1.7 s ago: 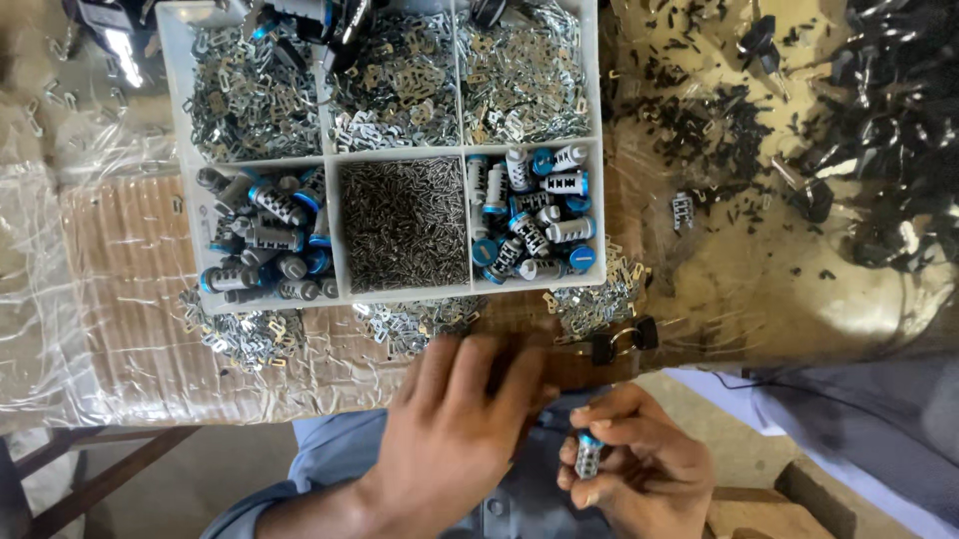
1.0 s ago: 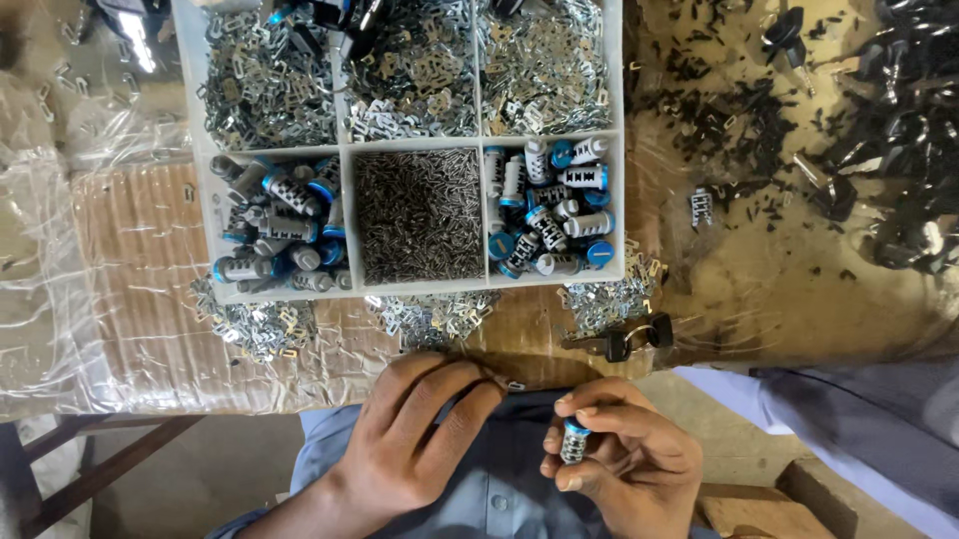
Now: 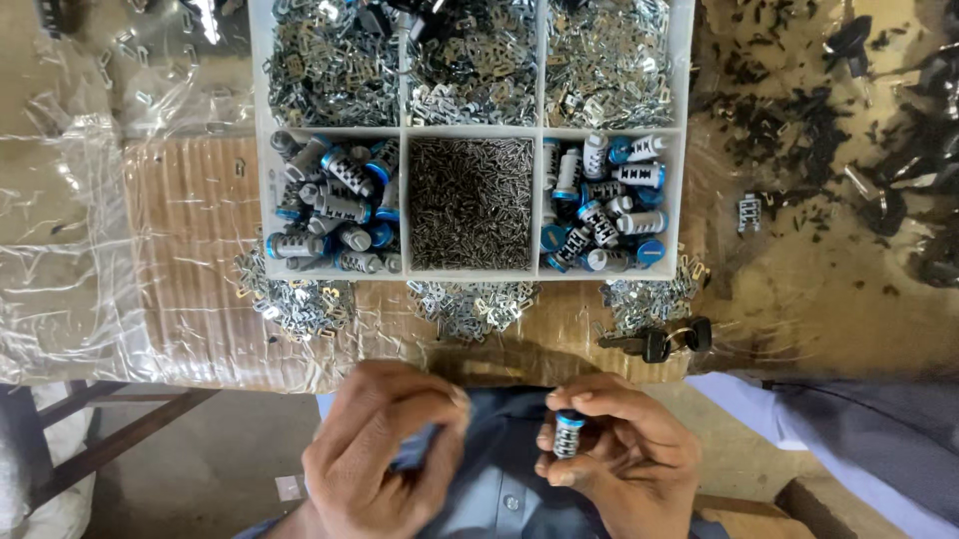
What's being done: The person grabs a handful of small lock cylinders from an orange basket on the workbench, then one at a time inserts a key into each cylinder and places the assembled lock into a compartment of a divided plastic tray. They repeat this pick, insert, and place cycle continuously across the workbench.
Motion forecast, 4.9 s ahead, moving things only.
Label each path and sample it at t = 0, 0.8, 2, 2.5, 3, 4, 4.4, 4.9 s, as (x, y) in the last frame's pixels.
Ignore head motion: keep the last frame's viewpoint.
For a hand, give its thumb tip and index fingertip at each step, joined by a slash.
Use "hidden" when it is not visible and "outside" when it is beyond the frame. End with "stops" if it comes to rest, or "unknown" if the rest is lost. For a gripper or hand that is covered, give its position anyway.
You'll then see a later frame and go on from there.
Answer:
gray lock cylinder with blue cap: (566, 434) (510, 492) (550, 456) (562, 465) (529, 456) (578, 451) (585, 443) (520, 467)
left hand: (470, 416)/(458, 405) (496, 487)/(498, 447) (564, 453)/(566, 441) (549, 478)/(550, 462) (536, 483)/(530, 462) (554, 446)/(544, 399) (516, 416)/(525, 391) (495, 485)/(505, 460)
right hand: (553, 461)/(581, 401) (515, 508)/(518, 459) (549, 472)/(562, 429) (552, 503)/(575, 445) (529, 490)/(540, 428) (569, 484)/(587, 423) (566, 474)/(595, 414) (513, 479)/(516, 446)

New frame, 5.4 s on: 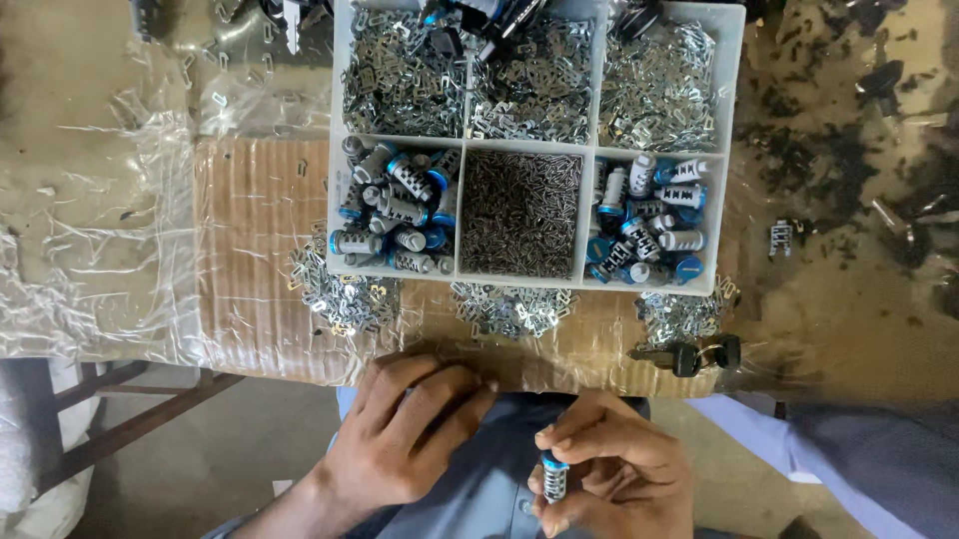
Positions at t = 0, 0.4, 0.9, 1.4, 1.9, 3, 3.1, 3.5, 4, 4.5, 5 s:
gray lock cylinder with blue cap: (554, 476) (553, 472) (560, 431) (532, 443) (542, 426) (739, 419) (742, 419) (536, 435) outside hidden hidden
pair of black-headed keys on a ring: (700, 356) (700, 356) (700, 356) (700, 356) (700, 356) (724, 367) (697, 375) (426, 441) (503, 60) hidden hidden
gray lock cylinder with blue cap: (682, 240) (682, 240) (682, 240) (682, 240) (682, 240) (682, 240) (682, 240) (682, 240) (682, 240) (722, 156) (603, 202)
left hand: (472, 417)/(486, 386) (469, 435)/(480, 410) (522, 458)/(534, 443) (431, 391)/(403, 340) (479, 428)/(490, 421) (665, 382)/(700, 342) (652, 407)/(678, 375) (475, 424)/(460, 405) (441, 253)/(351, 179) (540, 203)/(511, 204) (554, 233)/(535, 224)
right hand: (534, 504)/(560, 446) (534, 492)/(556, 434) (543, 461)/(562, 410) (521, 474)/(531, 413) (533, 462)/(555, 392) (739, 431)/(768, 415) (747, 435)/(770, 418) (556, 444)/(557, 426) (649, 316)/(665, 279) (731, 159)/(736, 106) (596, 244)/(626, 161)

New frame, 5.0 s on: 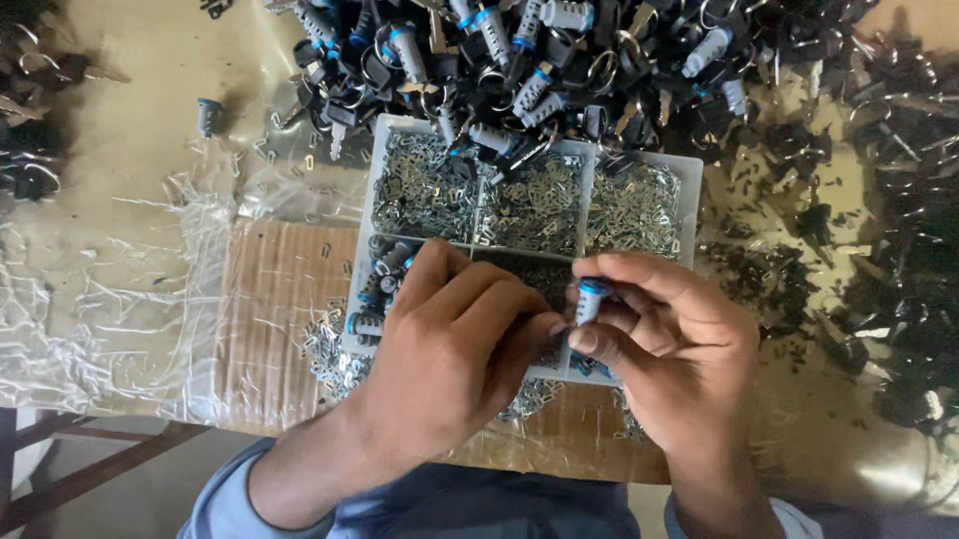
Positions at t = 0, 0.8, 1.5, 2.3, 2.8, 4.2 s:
gray lock cylinder with blue cap: (589, 301) (578, 325) (574, 328) (582, 307) (588, 310) (569, 325)
left hand: (546, 324)/(530, 315) (549, 329)/(531, 303) (544, 339)/(529, 323) (541, 320)/(526, 308) (528, 309)/(528, 276) (552, 329)/(521, 303)
right hand: (581, 334)/(608, 267) (576, 350)/(595, 303) (575, 350)/(590, 316) (575, 339)/(602, 283) (579, 337)/(608, 291) (559, 343)/(581, 305)

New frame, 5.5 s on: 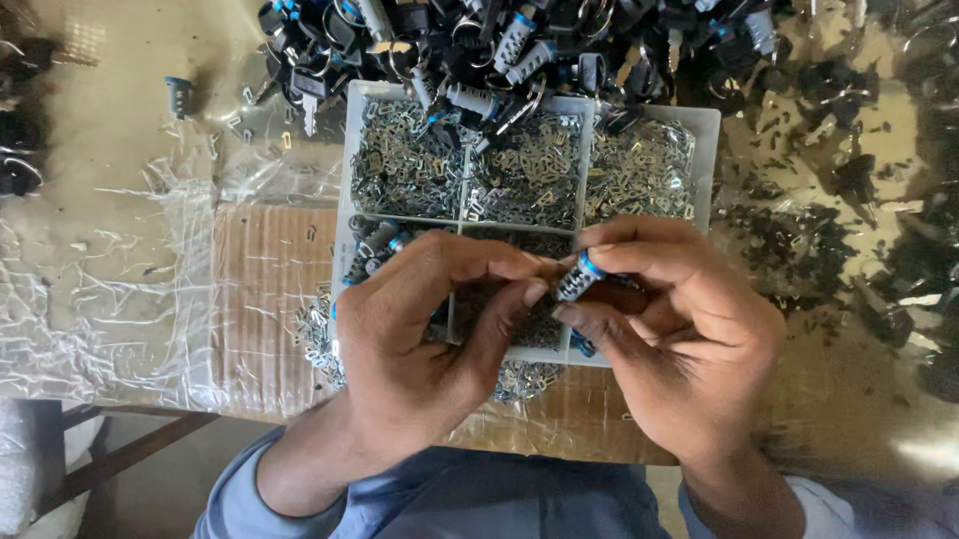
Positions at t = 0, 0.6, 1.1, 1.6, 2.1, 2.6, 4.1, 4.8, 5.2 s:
gray lock cylinder with blue cap: (578, 277) (586, 275) (579, 284) (583, 274) (575, 294) (583, 279) (823, 528) (688, 506) (590, 517)
pair of black-headed keys on a ring: hidden hidden hidden hidden hidden hidden (704, 494) (706, 414) (706, 414)
left hand: (533, 281)/(526, 265) (530, 285)/(521, 275) (539, 299)/(521, 275) (534, 303)/(536, 265) (538, 301)/(494, 274) (530, 304)/(528, 263) (619, 504)/(626, 490) (492, 458)/(511, 437) (488, 474)/(511, 421)
right hand: (580, 299)/(608, 252) (576, 298)/(604, 253) (576, 301)/(599, 260) (580, 293)/(606, 245) (573, 312)/(598, 277) (571, 303)/(609, 256) (761, 517)/(841, 491) (658, 532)/(713, 492) outside/(601, 491)

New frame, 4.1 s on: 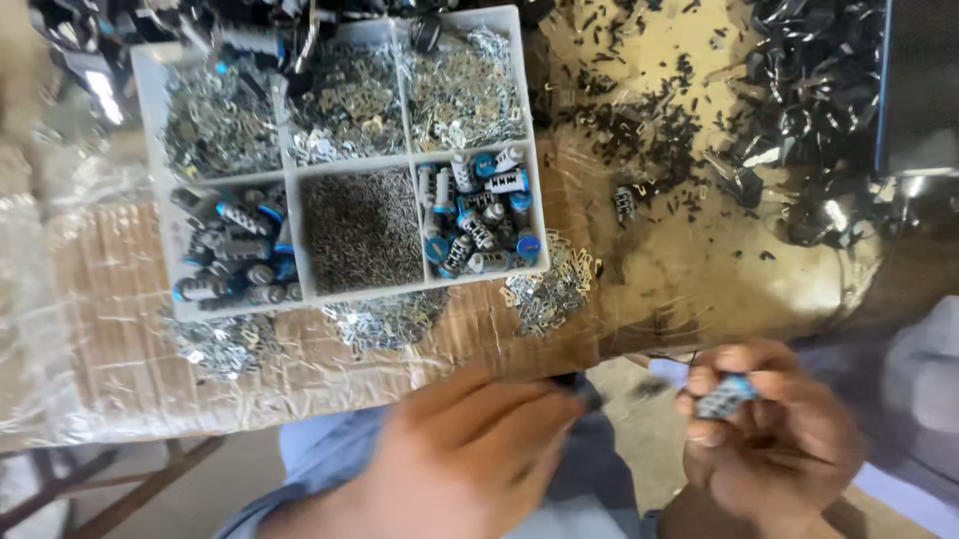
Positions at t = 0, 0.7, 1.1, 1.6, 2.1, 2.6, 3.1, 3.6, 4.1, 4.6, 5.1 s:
gray lock cylinder with blue cap: (724, 398) (613, 417) (526, 453) (509, 455) (507, 439) (459, 491) (535, 456) (510, 448) (506, 435) (481, 438) (467, 451)
pair of black-headed keys on a ring: (602, 394) (592, 320) stops
left hand: (538, 430)/(541, 413) (422, 423)/(431, 397) (421, 439)/(424, 380) (438, 432)/(444, 378) (458, 461)/(455, 449) (462, 499)/(443, 459) (448, 412)/(446, 353) (423, 406)/(434, 374) (473, 447)/(466, 437) (441, 455)/(442, 437) (352, 422)/(320, 381)
right hand: (676, 406)/(729, 359) (594, 450)/(631, 397) (515, 486)/(530, 425) (500, 485)/(513, 427) (500, 466)/(507, 412) (474, 518)/(464, 473) (524, 485)/(538, 429) (501, 480)/(514, 419) (494, 478)/(509, 416) (479, 476)/(486, 418) (457, 480)/(457, 424)

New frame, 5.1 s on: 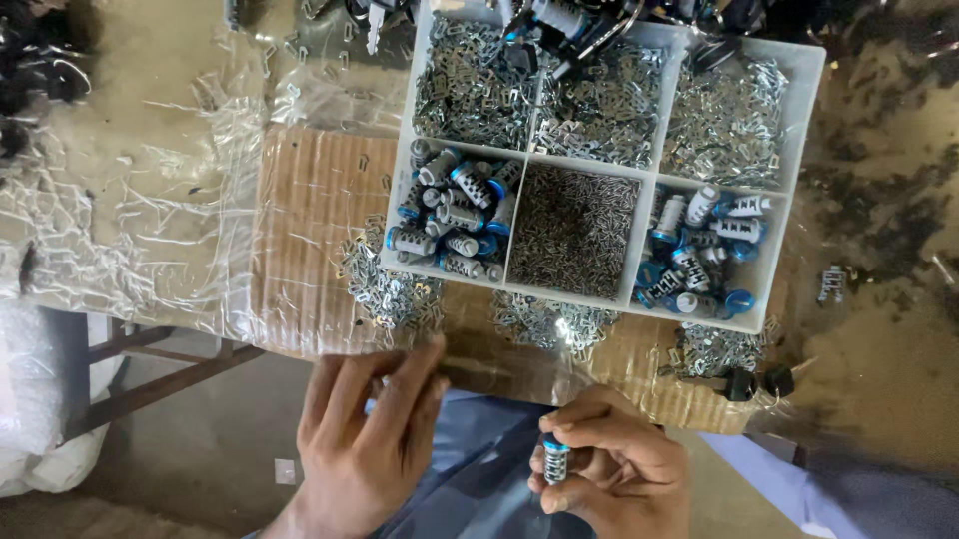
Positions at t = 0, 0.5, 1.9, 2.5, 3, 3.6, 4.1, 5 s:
gray lock cylinder with blue cap: (556, 460) (552, 465) (563, 478) (593, 472) (632, 488) (585, 507) (625, 472) (604, 488)
left hand: (456, 394)/(443, 347) (438, 410)/(433, 356) (434, 409)/(440, 392) (567, 493)/(595, 477) (568, 433)/(595, 419) (594, 516)/(603, 474) (540, 451)/(568, 426) (619, 521)/(634, 479)
right hand: (536, 482)/(554, 431) (535, 493)/(557, 439) (549, 506)/(575, 448) (577, 514)/(601, 460) (613, 512)/(648, 463) (584, 529)/(602, 480) (606, 500)/(643, 446) (613, 512)/(618, 474)

